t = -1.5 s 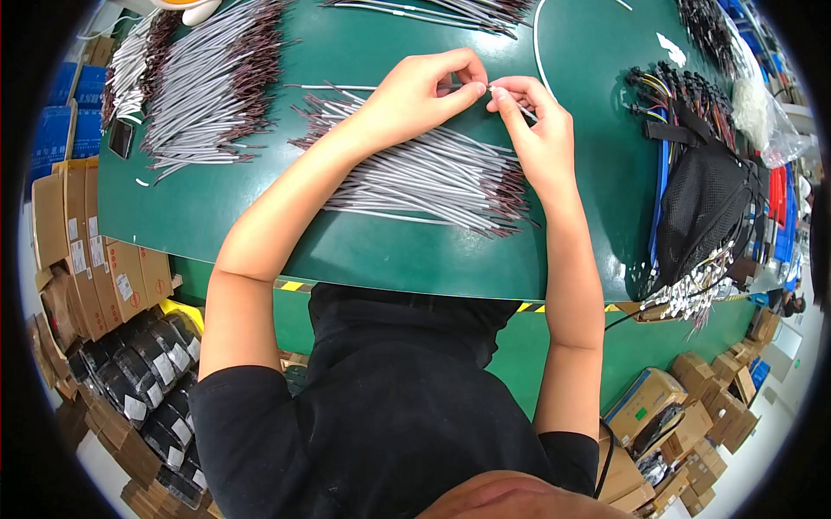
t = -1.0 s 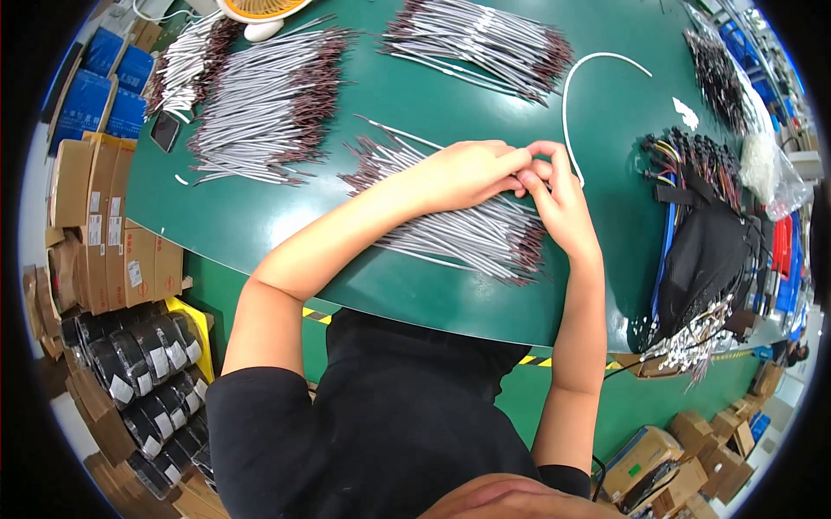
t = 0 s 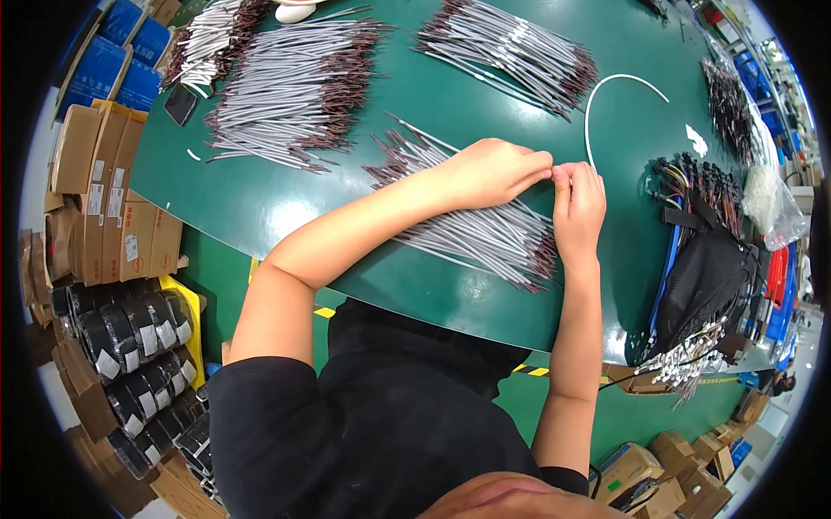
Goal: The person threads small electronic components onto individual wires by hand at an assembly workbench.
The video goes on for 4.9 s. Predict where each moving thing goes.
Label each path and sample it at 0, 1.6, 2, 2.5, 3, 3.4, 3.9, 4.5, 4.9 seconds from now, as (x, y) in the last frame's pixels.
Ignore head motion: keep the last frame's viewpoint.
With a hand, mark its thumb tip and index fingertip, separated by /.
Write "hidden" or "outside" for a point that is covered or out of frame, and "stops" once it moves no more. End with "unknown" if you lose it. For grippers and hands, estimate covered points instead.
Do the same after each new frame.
long white sleeve tube: (587, 130) (597, 125) (589, 128) (591, 129) (590, 128) (582, 127) (574, 131) (574, 134) (569, 141)
gray wire with brown ends: hidden (473, 185) (464, 142) (465, 142) (464, 143) (465, 147) (468, 154) (475, 169) (478, 165)
left hand: (544, 181)/(534, 173) (527, 216)/(522, 204) (536, 159)/(536, 153) (539, 165)/(536, 158) (536, 168)/(533, 162) (537, 194)/(536, 176) (550, 197)/(542, 186) (542, 199)/(544, 193) (537, 197)/(544, 190)
right hand: (554, 168)/(559, 178) (587, 167)/(587, 163) (555, 168)/(561, 160) (550, 172)/(558, 165) (548, 172)/(553, 166) (550, 182)/(558, 168) (562, 185)/(564, 174) (567, 193)/(566, 200) (572, 196)/(572, 212)

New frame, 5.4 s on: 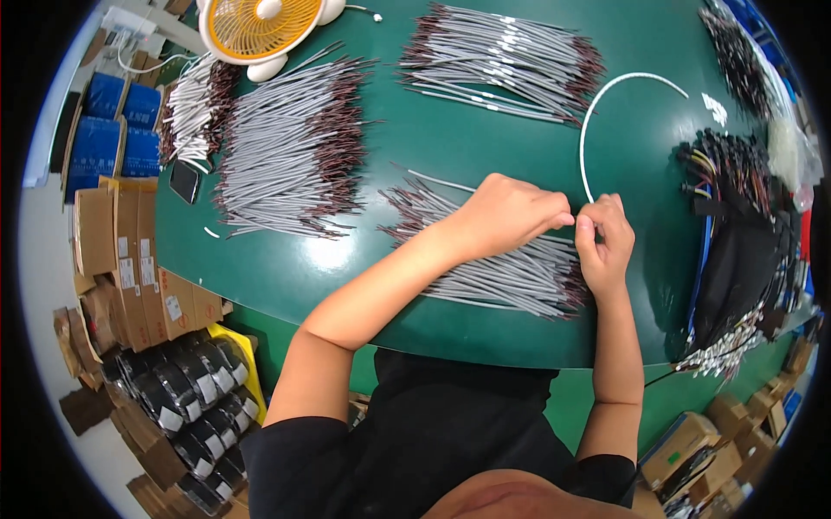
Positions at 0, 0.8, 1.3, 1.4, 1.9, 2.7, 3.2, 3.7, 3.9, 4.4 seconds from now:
long white sleeve tube: (582, 143) (594, 149) (596, 138) (602, 138) (612, 124) (619, 142) (619, 142) (593, 137) (592, 140) (616, 145)
gray wire with brown ends: (483, 193) (533, 168) (482, 103) stops
left hand: (569, 228)/(548, 220) (531, 173)/(528, 169) (477, 117)/(473, 102) (487, 118)/(486, 92) (558, 200)/(559, 192) (560, 180)/(555, 174) (565, 182)/(557, 181) (557, 196)/(559, 182) (557, 189)/(555, 182) (564, 187)/(566, 173)
right hand: (579, 215)/(582, 220) (614, 178)/(609, 192) (626, 172)/(628, 160) (633, 171)/(636, 157) (612, 168)/(609, 160) (583, 190)/(590, 190) (584, 188)/(590, 190) (566, 195)/(570, 196) (587, 189)/(586, 189) (582, 189)/(584, 185)

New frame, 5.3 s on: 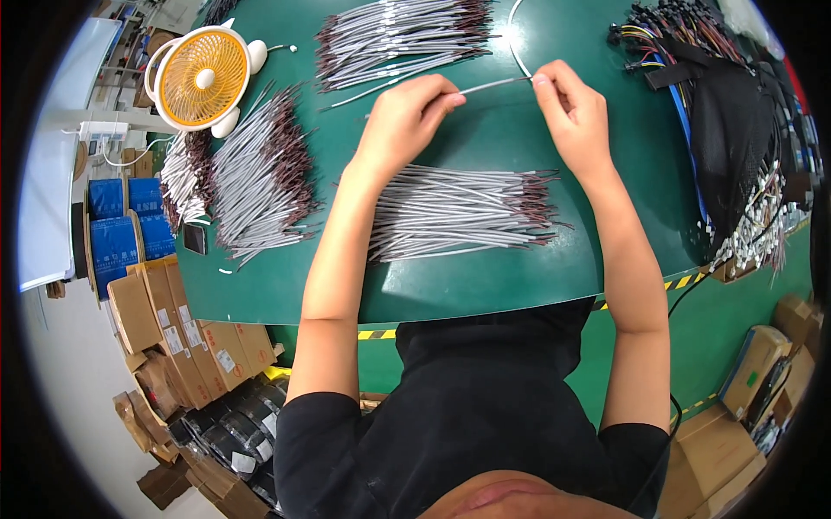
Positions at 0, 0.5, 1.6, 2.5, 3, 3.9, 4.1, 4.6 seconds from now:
long white sleeve tube: (514, 49) (527, 65) (560, 118) (524, 151) (555, 125) (546, 200) (543, 206) (545, 208)
gray wire with brown ends: (454, 93) (403, 85) (397, 88) stops
gray wire with brown ends: hidden hidden (444, 152) (469, 165) (443, 152) (446, 171) stops
left hand: (460, 99)/(452, 96) (416, 85)/(405, 62) (533, 145)/(520, 119) (548, 168)/(544, 149) (531, 160)/(534, 142) (539, 163)/(536, 165) (544, 167)/(539, 167) (547, 169)/(541, 173)
right hand: (532, 79)/(534, 87) (557, 87)/(543, 55) (681, 170)/(685, 138) (691, 203)/(682, 216) (629, 183)/(604, 177) (581, 178)/(595, 156) (576, 186)/(613, 161) (566, 183)/(606, 172)

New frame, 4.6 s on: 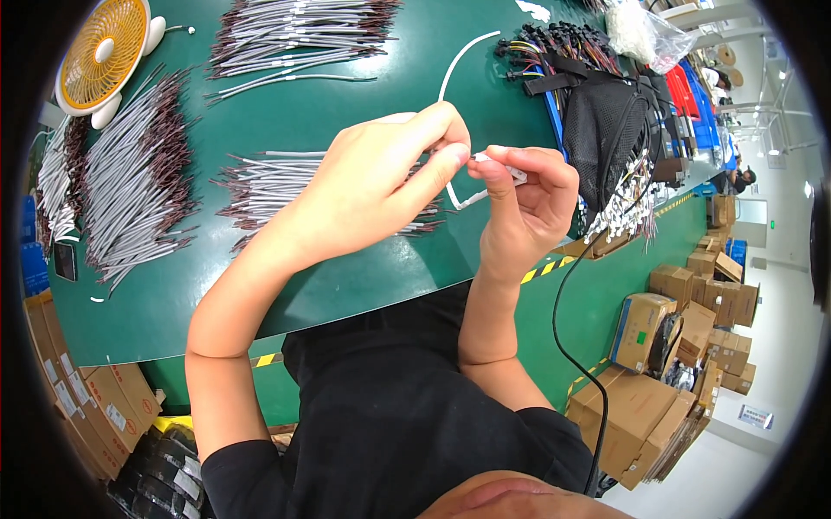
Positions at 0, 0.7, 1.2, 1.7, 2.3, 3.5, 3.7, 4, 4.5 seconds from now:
long white sleeve tube: (449, 187) (467, 131) (475, 100) (455, 121) (428, 80) (433, 46) stops
gray wire with brown ends: (364, 153) (366, 160) (368, 166) (368, 83) (291, 64) hidden hidden hidden hidden
gray wire with brown ends: hidden hidden hidden hidden hidden (295, 123) (294, 124) (300, 121) (307, 110)
left hand: (455, 150)/(445, 155) (421, 153)/(409, 149) (428, 161)/(418, 156) (357, 92)/(346, 88) (403, 162)/(396, 144) (376, 95)/(371, 95) (377, 95)/(372, 93) (379, 104)/(374, 95) (387, 110)/(384, 100)
right hand: (469, 164)/(509, 152) (521, 147)/(512, 148) (444, 153)/(448, 157) (530, 99)/(525, 104) (457, 67)/(445, 77) (403, 90)/(399, 87) (401, 90)/(398, 87) (396, 98)/(394, 91) (403, 102)/(399, 82)

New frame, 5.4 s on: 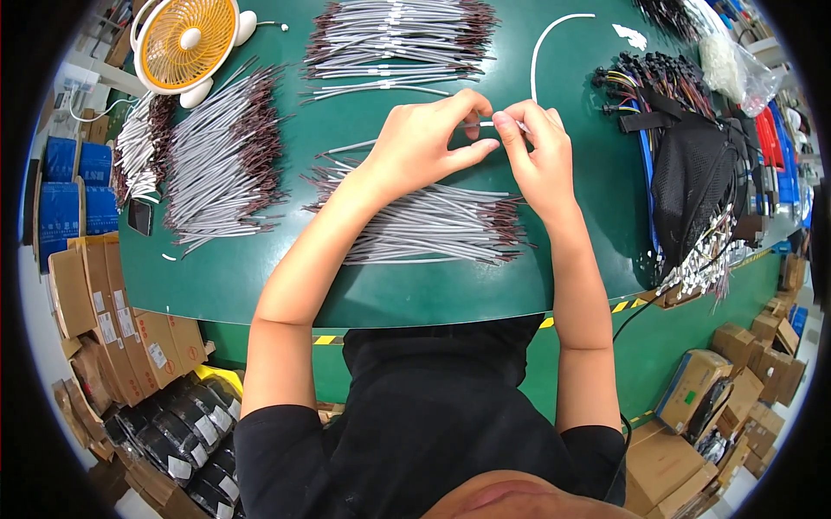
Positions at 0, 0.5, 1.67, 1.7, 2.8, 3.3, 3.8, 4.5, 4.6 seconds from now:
long white sleeve tube: (534, 75) (534, 75) (536, 67) (535, 67) (536, 71) (536, 72) (542, 62) stops
gray wire with brown ends: (413, 134) (416, 134) (393, 87) (393, 87) hidden hidden hidden hidden hidden
gray wire with brown ends: hidden hidden hidden hidden (400, 150) (402, 155) (397, 164) (418, 148) (416, 149)
left hand: (488, 142)/(482, 121) (482, 131)/(473, 124) (462, 171)/(461, 153) (476, 201)/(477, 184) (472, 121)/(469, 117) (475, 136)/(473, 120) (452, 182)/(464, 131) (481, 128)/(481, 122) (481, 127)/(478, 122)
right hand: (494, 118)/(501, 126) (496, 114)/(506, 125) (537, 99)/(534, 93) (538, 98)/(534, 91) (497, 117)/(496, 111) (488, 128)/(488, 122) (532, 102)/(533, 104) (511, 115)/(509, 106) (511, 115)/(509, 107)

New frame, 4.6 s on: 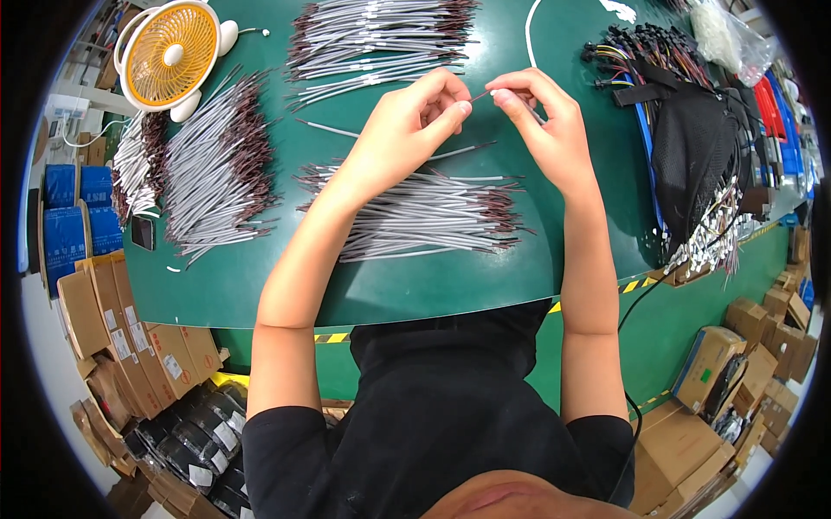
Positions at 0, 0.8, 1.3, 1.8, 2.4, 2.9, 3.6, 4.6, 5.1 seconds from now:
long white sleeve tube: (528, 42) (527, 62) (525, 58) (521, 55) (524, 64) (512, 67) (511, 56) stops
gray wire with brown ends: (400, 140) (394, 138) (405, 145) (403, 146) (446, 93) (360, 75) (372, 78) hidden hidden
gray wire with brown ends: (374, 140) (374, 140) (374, 140) (374, 140) (374, 140) (374, 140) (356, 125) (359, 129) (360, 135)
left hand: (466, 112)/(463, 108) (473, 138)/(467, 115) (481, 128)/(471, 122) (480, 124)/(469, 117) (461, 102)/(449, 94) (354, 71)/(354, 62) (439, 147)/(438, 135) (455, 112)/(448, 108) (453, 115)/(445, 112)
right hand: (495, 97)/(493, 90) (478, 124)/(486, 129) (484, 112)/(497, 126) (485, 118)/(489, 122) (571, 66)/(560, 62) (563, 71)/(560, 67) (505, 97)/(502, 96) (467, 112)/(471, 103) (470, 113)/(473, 105)

